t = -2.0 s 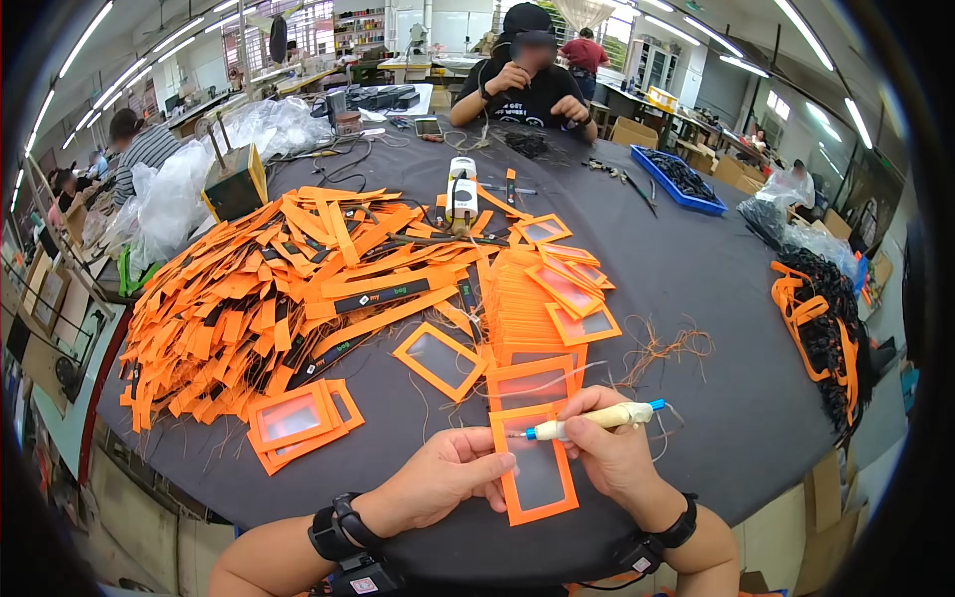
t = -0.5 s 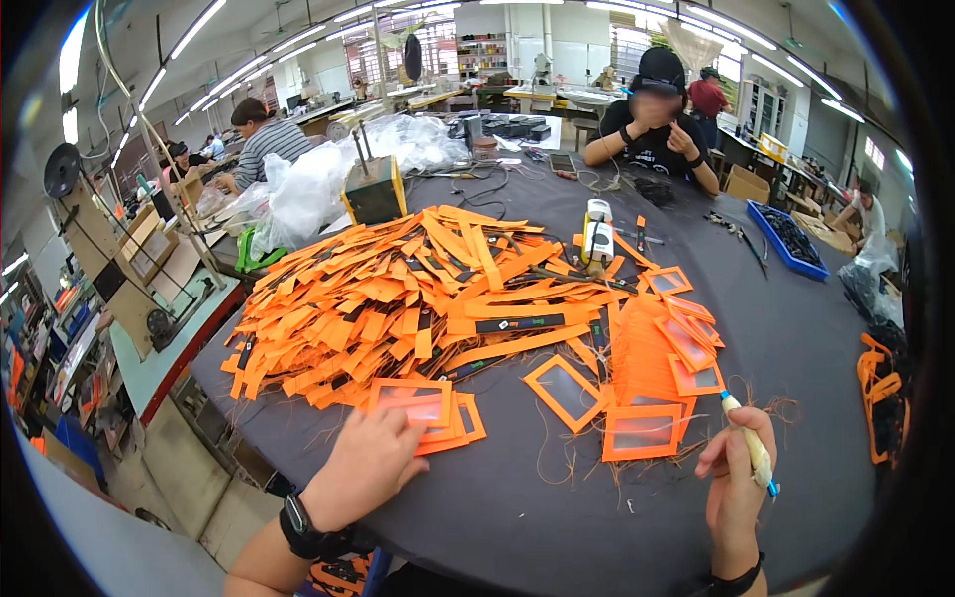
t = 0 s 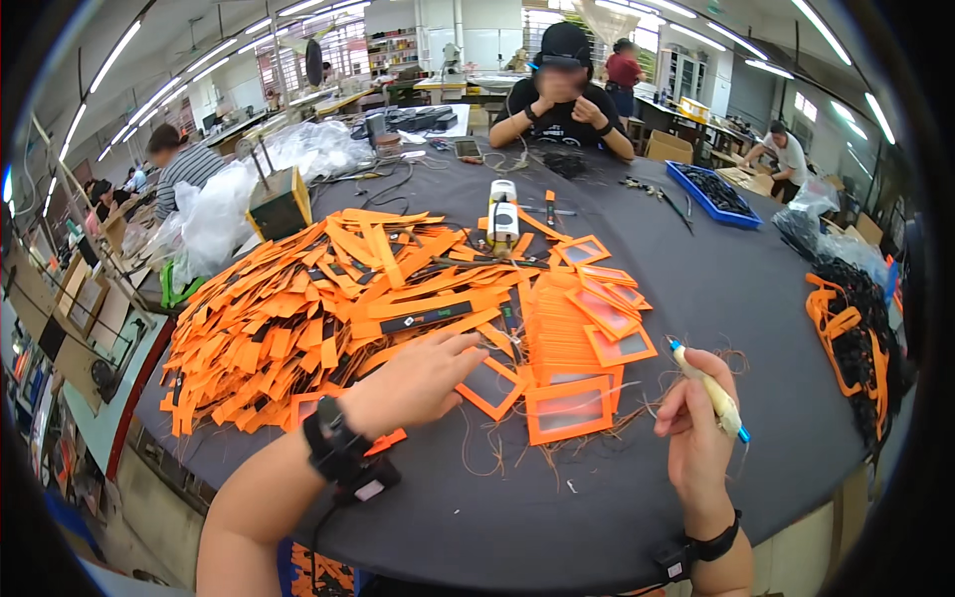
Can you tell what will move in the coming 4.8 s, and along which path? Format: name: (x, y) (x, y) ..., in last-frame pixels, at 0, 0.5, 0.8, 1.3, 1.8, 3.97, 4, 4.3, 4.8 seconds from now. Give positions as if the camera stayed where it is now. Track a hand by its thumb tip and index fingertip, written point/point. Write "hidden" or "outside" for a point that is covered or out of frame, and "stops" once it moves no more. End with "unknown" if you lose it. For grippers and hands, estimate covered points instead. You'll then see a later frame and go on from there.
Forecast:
cream and blue heat pen: (710, 391) (710, 398) (712, 391) (701, 416) (629, 460) (567, 463) (567, 463) (578, 447) (556, 487)
orange badge holder with clear window: (486, 384) (466, 340) (497, 450) (511, 428) (533, 494) (525, 496) stops
left hand: (459, 397)/(484, 357) (445, 335)/(442, 325) (478, 439)/(471, 444) (503, 425)/(493, 416) (473, 453)/(477, 444) (477, 484)/(474, 480) (478, 484)/(474, 481) (471, 468)/(464, 454) (489, 508)/(478, 471)
right hand: (695, 377)/(689, 355) (691, 383)/(680, 359) (716, 377)/(683, 357) (677, 390)/(672, 389) (583, 455)/(590, 459) (514, 464)/(525, 470) (514, 464)/(525, 470) (534, 443)/(535, 452) (517, 483)/(516, 456)

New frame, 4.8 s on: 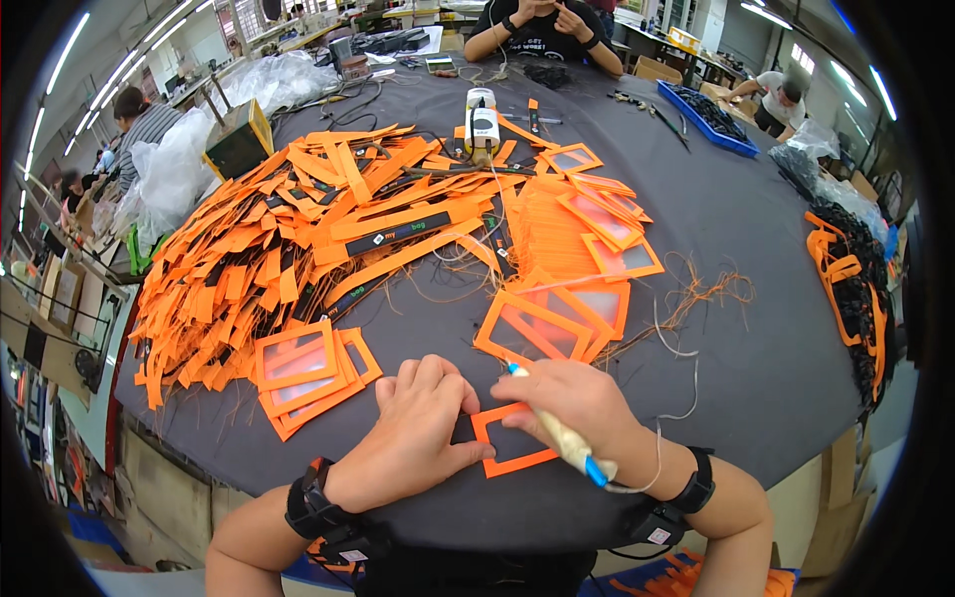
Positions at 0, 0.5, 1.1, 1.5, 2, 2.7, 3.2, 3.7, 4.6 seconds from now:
cream and blue heat pen: (560, 428) (566, 453) (547, 462) (551, 457) (600, 422) (617, 371) (611, 372) stops
orange badge holder with clear window: (519, 437) (527, 405) (545, 390) (541, 382) (521, 434) (502, 456) stops
left hand: (483, 454)/(467, 411) (462, 401)/(461, 394) (483, 422)/(490, 430) (487, 423)/(491, 425) (483, 407)/(492, 410) stops
right hand: (512, 424)/(510, 393) (546, 429)/(532, 426) (537, 449)/(517, 464) (531, 445)/(519, 454) (530, 417)/(548, 386) (568, 366)/(551, 370) (565, 366)/(551, 372) (557, 376)/(546, 378) (557, 375)/(546, 379)

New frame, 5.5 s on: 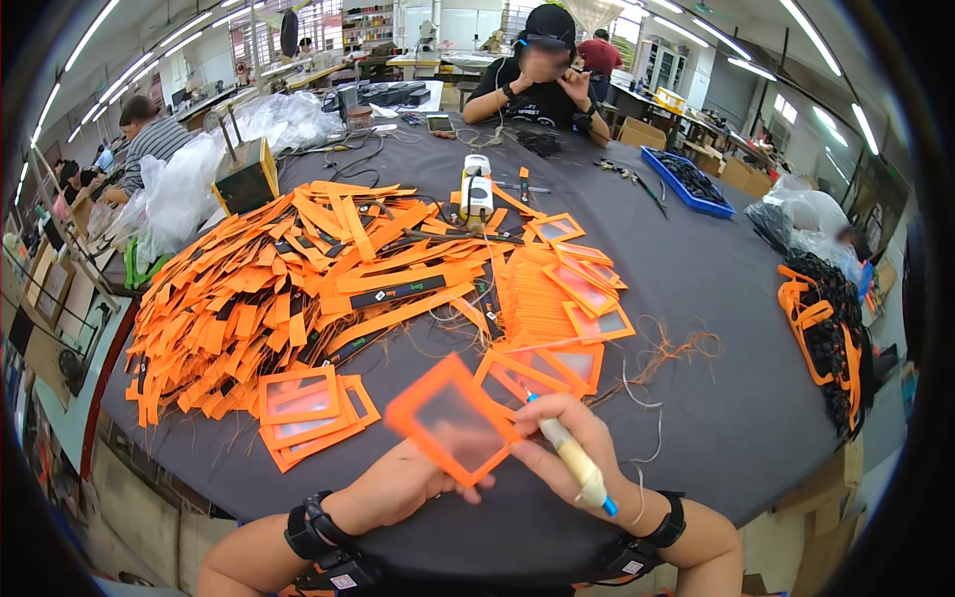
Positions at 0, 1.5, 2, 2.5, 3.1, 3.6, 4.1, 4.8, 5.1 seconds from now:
cream and blue heat pen: (571, 455) (571, 409) (570, 410) (572, 411) (572, 413) (572, 413) (592, 408) (563, 433) (565, 432)
orange badge holder with clear window: (452, 419) (456, 429) (459, 430) (460, 431) (460, 432) (460, 431) (483, 452) (487, 466) (487, 466)
left hand: (451, 429)/(491, 440) (467, 450)/(487, 454) (469, 450)/(488, 456) (470, 451)/(489, 456) (471, 452)/(490, 458) (472, 452)/(489, 458) (486, 477)/(497, 459) (490, 494)/(507, 457) (490, 495)/(508, 457)
right hand: (517, 445)/(520, 416) (531, 420)/(530, 416) (528, 423)/(532, 418) (530, 422)/(531, 417) (529, 424)/(532, 422) (532, 424)/(533, 422) (545, 417)/(552, 404) (517, 438)/(515, 413) (519, 437)/(516, 413)

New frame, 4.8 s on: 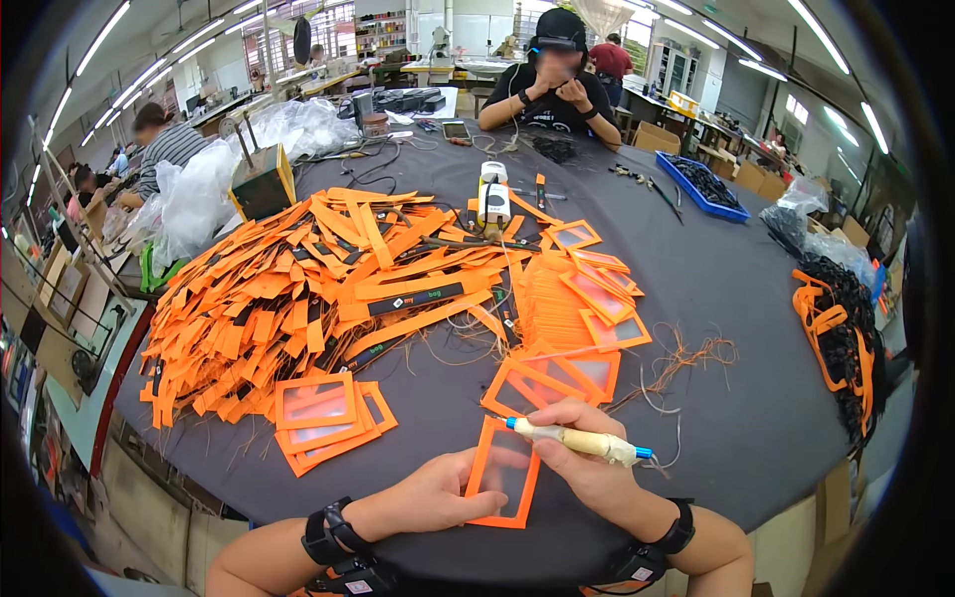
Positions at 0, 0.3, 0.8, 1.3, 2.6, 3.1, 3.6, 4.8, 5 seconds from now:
cream and blue heat pen: (579, 440) (581, 440) (581, 440) (585, 436) (629, 411) (751, 339) (684, 379) (588, 445) (589, 444)
orange badge holder with clear window: (503, 473) (503, 472) (503, 473) (509, 471) (500, 410) (336, 399) (322, 405) stops
orange badge holder with clear window: (533, 390) (533, 390) (533, 390) (533, 390) (533, 390) (533, 390) (531, 407) (523, 465) (522, 466)
left hand: (505, 501)/(522, 464) (505, 502)/(523, 464) (505, 502)/(523, 465) (506, 495)/(524, 477) (436, 425)/(455, 407) (342, 412)/(364, 387) (503, 388)/(499, 364) (485, 486)/(501, 467) (493, 476)/(499, 446)
right hand: (533, 446)/(532, 420) (535, 445)/(533, 420) (537, 446)/(533, 425) (549, 431)/(559, 406) (594, 399)/(607, 374) (733, 319)/(717, 303) (668, 363)/(646, 358) (552, 451)/(556, 458) (556, 448)/(561, 456)

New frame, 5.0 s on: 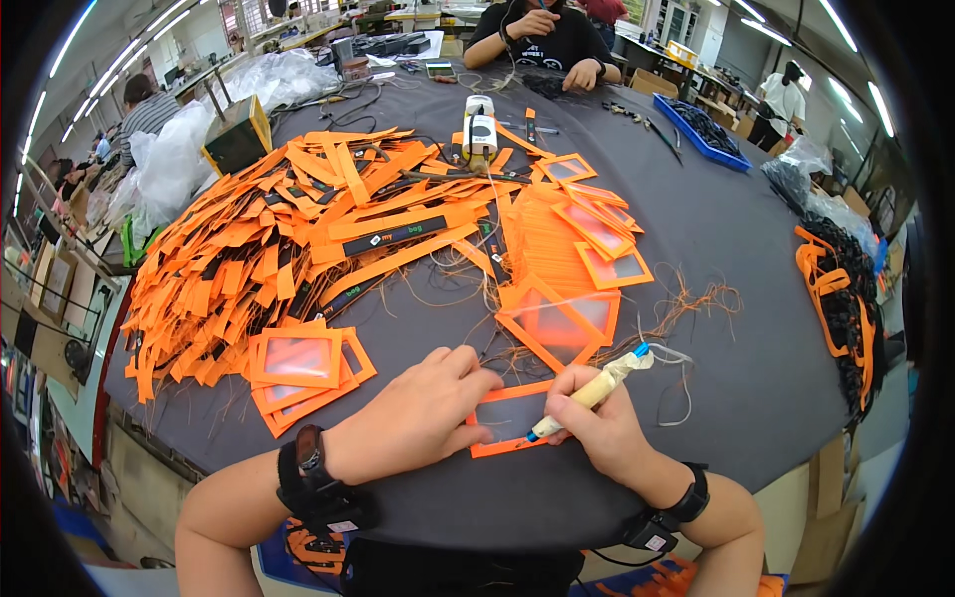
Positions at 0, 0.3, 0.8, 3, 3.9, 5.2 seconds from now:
cream and blue heat pen: (588, 394) (614, 369) (630, 382) (615, 367) (621, 387) (616, 390)
orange badge holder with clear window: (513, 419) (516, 420) (547, 385) (495, 364) (526, 409) (522, 413)
left hand: (483, 430)/(489, 395) (489, 419)/(469, 400) (502, 399)/(482, 395) (486, 372)/(505, 383) (517, 420)/(533, 407) (518, 424)/(531, 411)
right hand: (551, 398)/(557, 407) (597, 357)/(592, 375) (580, 373)/(600, 340) (588, 370)/(574, 368) (585, 389)/(580, 360) (578, 392)/(572, 365)

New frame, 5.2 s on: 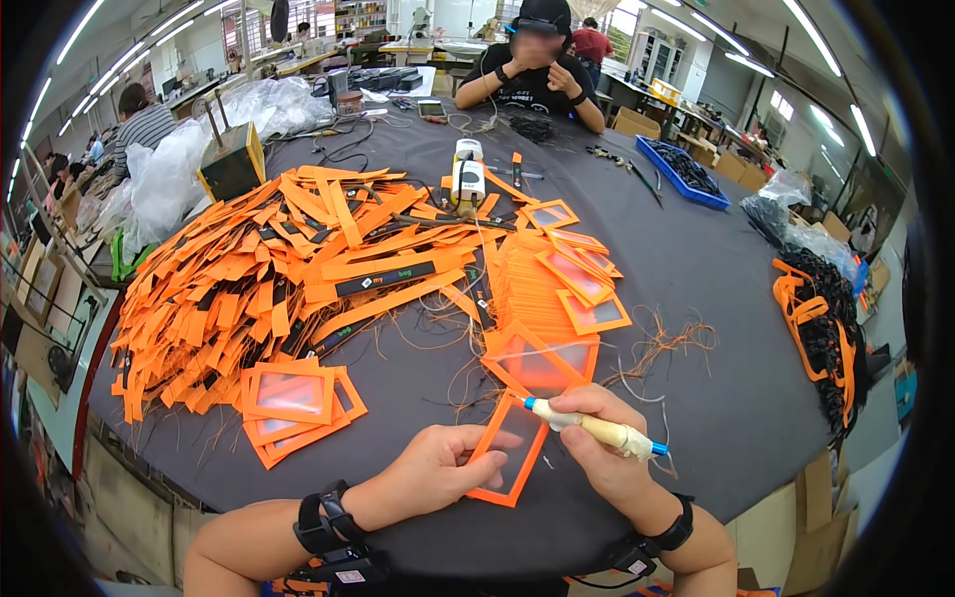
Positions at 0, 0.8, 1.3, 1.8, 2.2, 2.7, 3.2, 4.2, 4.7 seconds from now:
cream and blue heat pen: (595, 427) (596, 428) (615, 404) (659, 380) (644, 386) (603, 442) (586, 443) stops
orange badge holder with clear window: (507, 449) (508, 449) (516, 450) (558, 382) (544, 392) (530, 449) stops
left hand: (503, 459)/(514, 447) (503, 460)/(517, 445) (507, 459)/(516, 458) (488, 436)/(492, 446) (493, 430)/(506, 418) (501, 450)/(517, 436) stops
right hand: (560, 430)/(554, 405) (559, 432)/(555, 407) (577, 403)/(585, 371) (623, 369)/(642, 348) (608, 378)/(623, 354) (568, 441)/(560, 409) (550, 445)/(548, 423) stops

